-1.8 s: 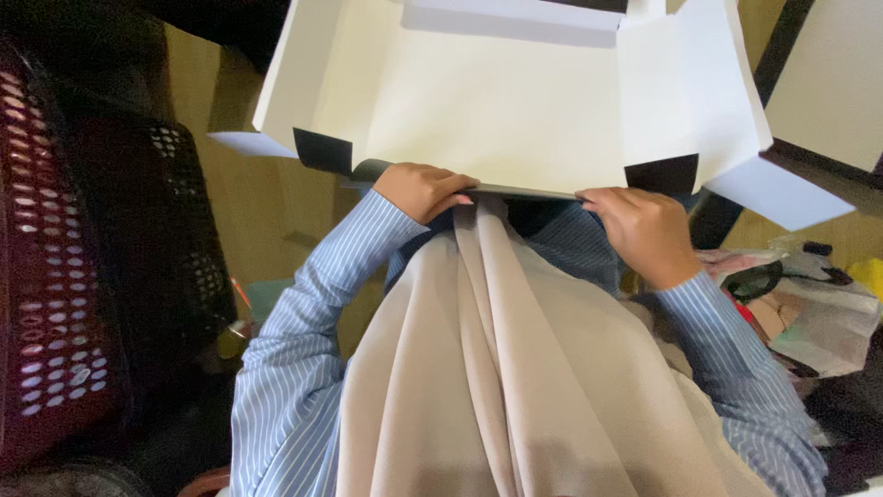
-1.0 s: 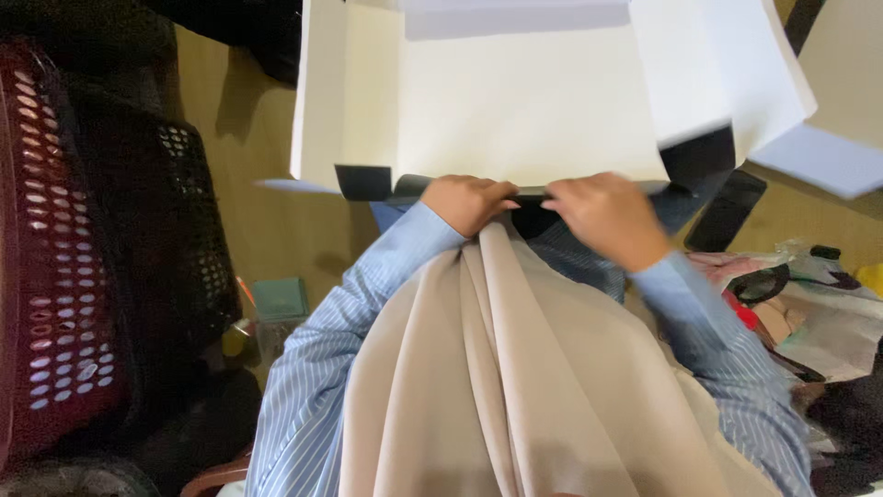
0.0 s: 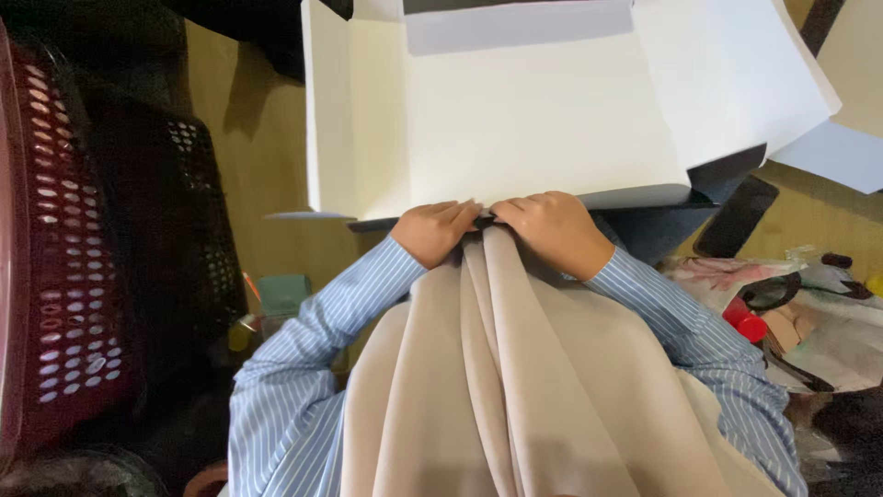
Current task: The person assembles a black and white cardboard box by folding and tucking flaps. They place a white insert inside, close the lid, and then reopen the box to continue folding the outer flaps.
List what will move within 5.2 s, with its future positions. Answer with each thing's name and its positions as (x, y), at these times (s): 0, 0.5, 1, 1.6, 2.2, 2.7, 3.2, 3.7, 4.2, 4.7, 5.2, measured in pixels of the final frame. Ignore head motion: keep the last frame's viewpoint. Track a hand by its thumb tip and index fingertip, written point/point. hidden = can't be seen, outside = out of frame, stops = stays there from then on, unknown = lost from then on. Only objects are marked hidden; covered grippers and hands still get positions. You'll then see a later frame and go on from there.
black and white cardboard box base: (531, 113) (530, 113) (521, 115) (505, 117) (509, 116) (510, 116) (501, 109) (495, 113) (489, 114) (496, 110) (515, 104)
left hand: (467, 224)/(473, 207) (435, 229)/(436, 219) (395, 235)/(417, 215) (458, 232)/(471, 203) (484, 225)/(494, 202) (484, 223)/(492, 213) (477, 221)/(483, 214) (475, 212)/(482, 204) (464, 204)/(476, 191) (477, 206)/(489, 191) (452, 214)/(460, 181)
right hand: (506, 222)/(501, 214) (486, 225)/(489, 214) (494, 236)/(485, 210) (525, 227)/(520, 211) (514, 214)/(521, 210) (537, 232)/(522, 222) (555, 226)/(542, 215) (575, 232)/(562, 191) (602, 215)/(590, 182) (581, 223)/(568, 184) (562, 203)/(552, 195)

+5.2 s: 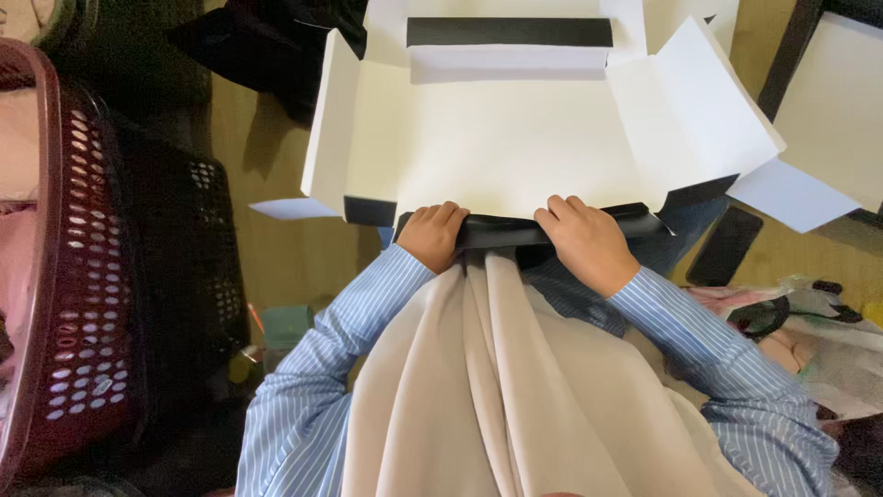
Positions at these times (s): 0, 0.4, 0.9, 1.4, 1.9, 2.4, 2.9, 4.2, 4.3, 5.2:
left hand: (455, 241)/(463, 210) (461, 238)/(470, 225) (448, 239)/(445, 232) (420, 238)/(424, 233) (437, 268)/(442, 201) (300, 153)/(303, 136) (348, 178)/(372, 165) (383, 207)/(379, 196) (384, 199)/(385, 188) (446, 246)/(437, 215)
right hand: (560, 229)/(550, 221) (510, 231)/(507, 227) (489, 232)/(484, 228) (492, 255)/(486, 226) (541, 263)/(537, 206) (543, 277)/(541, 227) (532, 288)/(525, 233) (685, 231)/(652, 207) (674, 210)/(674, 189) (580, 219)/(596, 203)

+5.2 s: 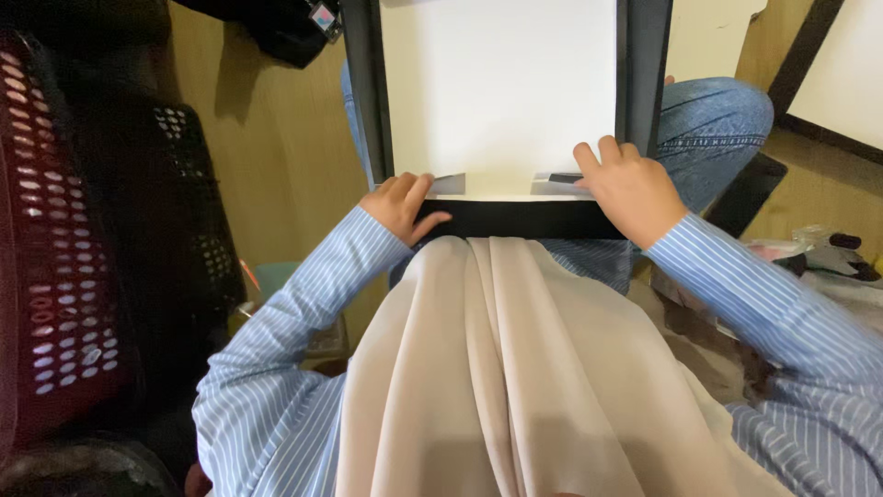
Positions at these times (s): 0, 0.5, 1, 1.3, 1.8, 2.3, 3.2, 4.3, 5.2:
black and white cardboard box base: (502, 99) (497, 92) (486, 94) (488, 86) (488, 98) (490, 123) (493, 119) (507, 127) (507, 122)
left hand: (436, 215)/(425, 183) (425, 188)/(419, 185) (434, 189)/(424, 175) (426, 220)/(413, 198) (393, 222)/(384, 207) (400, 246)/(400, 204) (399, 248)/(386, 204) (390, 264)/(394, 209) outside
right hand: (579, 182)/(596, 165) (595, 183)/(597, 182) (559, 183)/(566, 183) (559, 171)/(575, 160) (589, 210)/(584, 197) (592, 235)/(582, 227) (609, 238)/(623, 204) (599, 275)/(606, 243) (514, 80)/(516, 12)

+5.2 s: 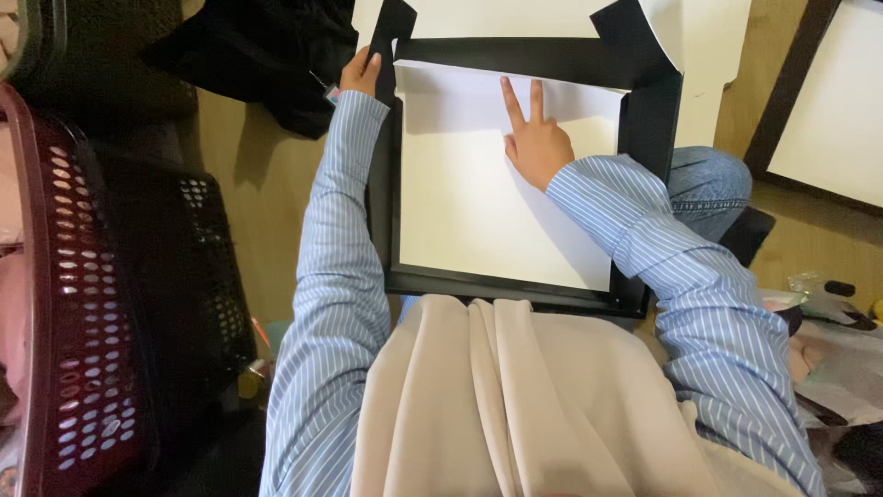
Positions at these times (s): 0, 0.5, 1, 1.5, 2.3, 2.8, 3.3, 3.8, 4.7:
black and white cardboard box base: (508, 177) (505, 181) (503, 185) (498, 188) (500, 173) (510, 174) (518, 182) (514, 185) (527, 202)
left hand: (380, 51)/(384, 41) (370, 57)/(372, 47) (366, 77)/(367, 65) (379, 101)/(375, 91) (403, 109)/(396, 105) (410, 111)/(408, 96) (403, 97)/(409, 109) (399, 101)/(374, 81) (424, 134)/(418, 95)
right hand: (512, 140)/(510, 81) (526, 104)/(536, 59) (510, 79)/(533, 44) (494, 84)/(505, 42) (554, 49)/(544, 7) (593, 56)/(592, 19) (594, 87)/(581, 42) (593, 82)/(598, 76) (638, 117)/(642, 80)

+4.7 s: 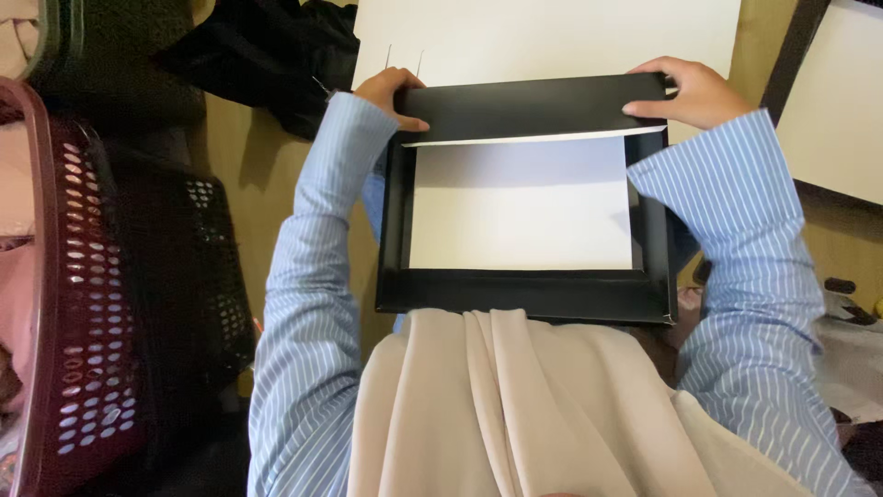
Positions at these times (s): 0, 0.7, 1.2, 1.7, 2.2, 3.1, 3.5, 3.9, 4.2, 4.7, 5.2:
black and white cardboard box base: (521, 196) (520, 197) (518, 194) (520, 184) (522, 185) (523, 181) (523, 178) (526, 176) (519, 178) (512, 163) (494, 149)
left hand: (421, 129)/(416, 90) (415, 103)/(424, 89) (414, 98)/(421, 86) (426, 133)/(428, 74) (454, 310)/(460, 281) (464, 293)/(445, 285) (465, 295)/(449, 285) (468, 292)/(448, 279) (467, 294)/(449, 281) (466, 287)/(461, 272) (467, 275)/(471, 257)
right hand: (630, 113)/(634, 77) (633, 110)/(617, 81) (630, 103)/(624, 82) (611, 119)/(618, 63) (590, 325)/(565, 283) (605, 306)/(591, 289) (607, 292)/(600, 285) (604, 289)/(599, 285) (602, 288)/(598, 285) (700, 198)/(703, 170) (746, 144)/(781, 143)

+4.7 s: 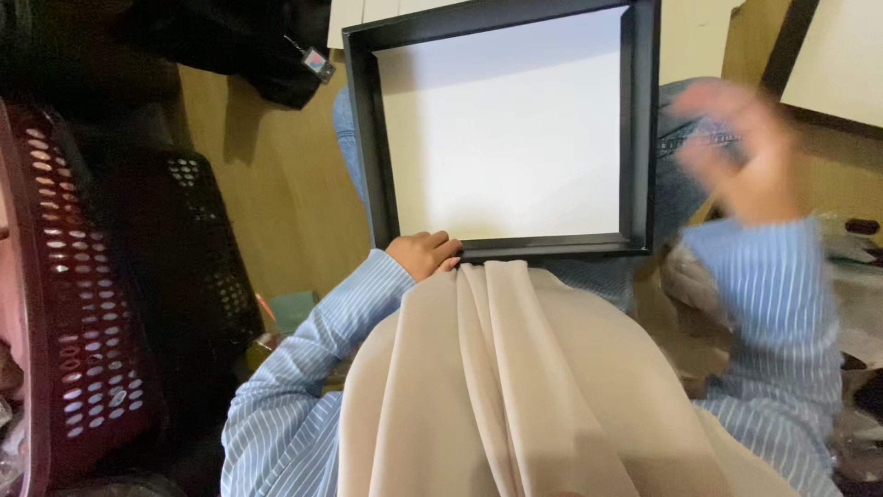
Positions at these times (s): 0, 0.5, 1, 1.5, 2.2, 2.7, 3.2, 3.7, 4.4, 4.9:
black and white cardboard box base: (504, 134) (485, 120) outside outside outside outside (518, 59) hidden hidden hidden
black box lid with white logo: (839, 58) (839, 58) outside outside outside outside outside outside outside outside
left hand: (459, 262)/(454, 248) (460, 251)/(464, 232) (525, 59)/(512, 53) (572, 61)/(573, 39) (588, 58)/(586, 33) (627, 13)/outside outside outside outside outside
right hand: (695, 161)/(699, 131) (745, 108)/(780, 106) (749, 80)/(778, 88) (751, 67)/(785, 60) (752, 43)/(770, 30) outside outside outside outside outside

